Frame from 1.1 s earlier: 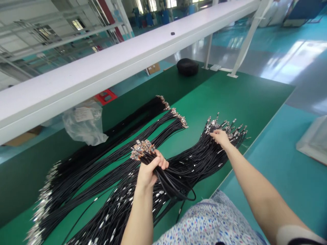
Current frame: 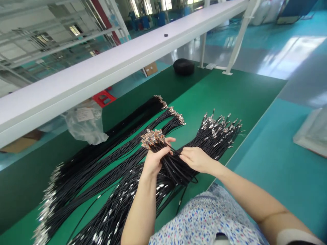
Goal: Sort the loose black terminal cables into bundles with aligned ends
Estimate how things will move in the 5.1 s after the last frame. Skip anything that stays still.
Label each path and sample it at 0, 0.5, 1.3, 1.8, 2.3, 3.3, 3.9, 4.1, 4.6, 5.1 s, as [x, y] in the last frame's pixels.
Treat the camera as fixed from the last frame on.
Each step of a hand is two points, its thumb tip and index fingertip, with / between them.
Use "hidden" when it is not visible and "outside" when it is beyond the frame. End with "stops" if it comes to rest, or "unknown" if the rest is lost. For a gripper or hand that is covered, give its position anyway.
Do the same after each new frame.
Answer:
bundle of black terminal cables: [168, 161] [155, 156] [163, 160] [161, 163] [166, 159] [162, 163] [164, 156] [166, 159] [169, 157] [180, 153]
single black terminal cable: hidden hidden [194, 124] [183, 138] [176, 149] hidden hidden hidden hidden hidden
single black terminal cable: hidden hidden hidden hidden hidden hidden [186, 129] [178, 145] [187, 136] [185, 136]
left hand: [171, 147]/[171, 145] [147, 138]/[147, 140] [163, 142]/[163, 144] [162, 145]/[163, 146] [168, 142]/[166, 138] [161, 147]/[162, 148] [165, 139]/[165, 139] [167, 142]/[168, 138] [170, 140]/[169, 142] [184, 137]/[182, 134]
right hand: [179, 156]/[184, 162] [198, 133]/[203, 138] [193, 134]/[193, 136] [183, 144]/[182, 145] [179, 151]/[176, 152] [198, 134]/[201, 136] [189, 140]/[189, 142] [183, 153]/[186, 158] [185, 142]/[184, 138] [185, 135]/[185, 139]

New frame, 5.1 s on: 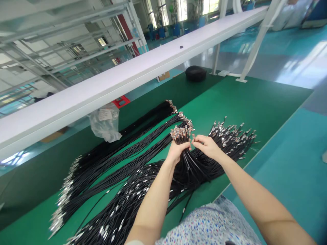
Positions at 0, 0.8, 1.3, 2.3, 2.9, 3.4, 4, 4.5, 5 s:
bundle of black terminal cables: [187, 159] [185, 155] [176, 157] [175, 162] [181, 163] [179, 165] [181, 165] [180, 161] [177, 161]
single black terminal cable: hidden hidden [205, 130] [187, 155] [195, 133] [198, 133] [191, 146] hidden hidden
left hand: [192, 143]/[191, 140] [187, 141]/[187, 141] [176, 143]/[177, 140] [175, 147]/[175, 145] [182, 148]/[181, 145] [180, 150]/[181, 148] [183, 149]/[180, 143] [184, 147]/[182, 147] [178, 146]/[177, 146]
right hand: [193, 141]/[193, 145] [205, 139]/[208, 145] [204, 140]/[206, 142] [191, 156]/[192, 157] [187, 135]/[186, 136] [188, 138]/[189, 142] [183, 153]/[182, 145] [194, 145]/[195, 144] [205, 141]/[206, 143]

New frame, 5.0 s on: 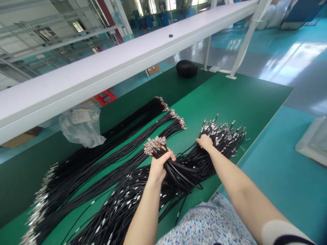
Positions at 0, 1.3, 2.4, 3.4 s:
bundle of black terminal cables: [170, 168] [180, 159] [162, 161] [167, 175]
left hand: [171, 151]/[170, 150] [186, 149]/[185, 143] [155, 138]/[153, 139] [161, 151]/[153, 143]
right hand: [198, 140]/[199, 142] [183, 145]/[184, 151] [204, 163]/[198, 159] [152, 177]/[140, 152]

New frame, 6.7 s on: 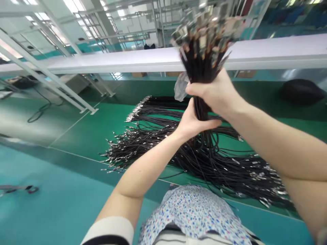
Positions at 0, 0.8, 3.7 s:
bundle of black terminal cables: [202, 109] [182, 119] [133, 214]
left hand: [224, 120]/[212, 96] [187, 100]/[184, 98] unknown
right hand: [186, 89]/[191, 85] [223, 155]/[227, 161] [138, 109]/[130, 112]

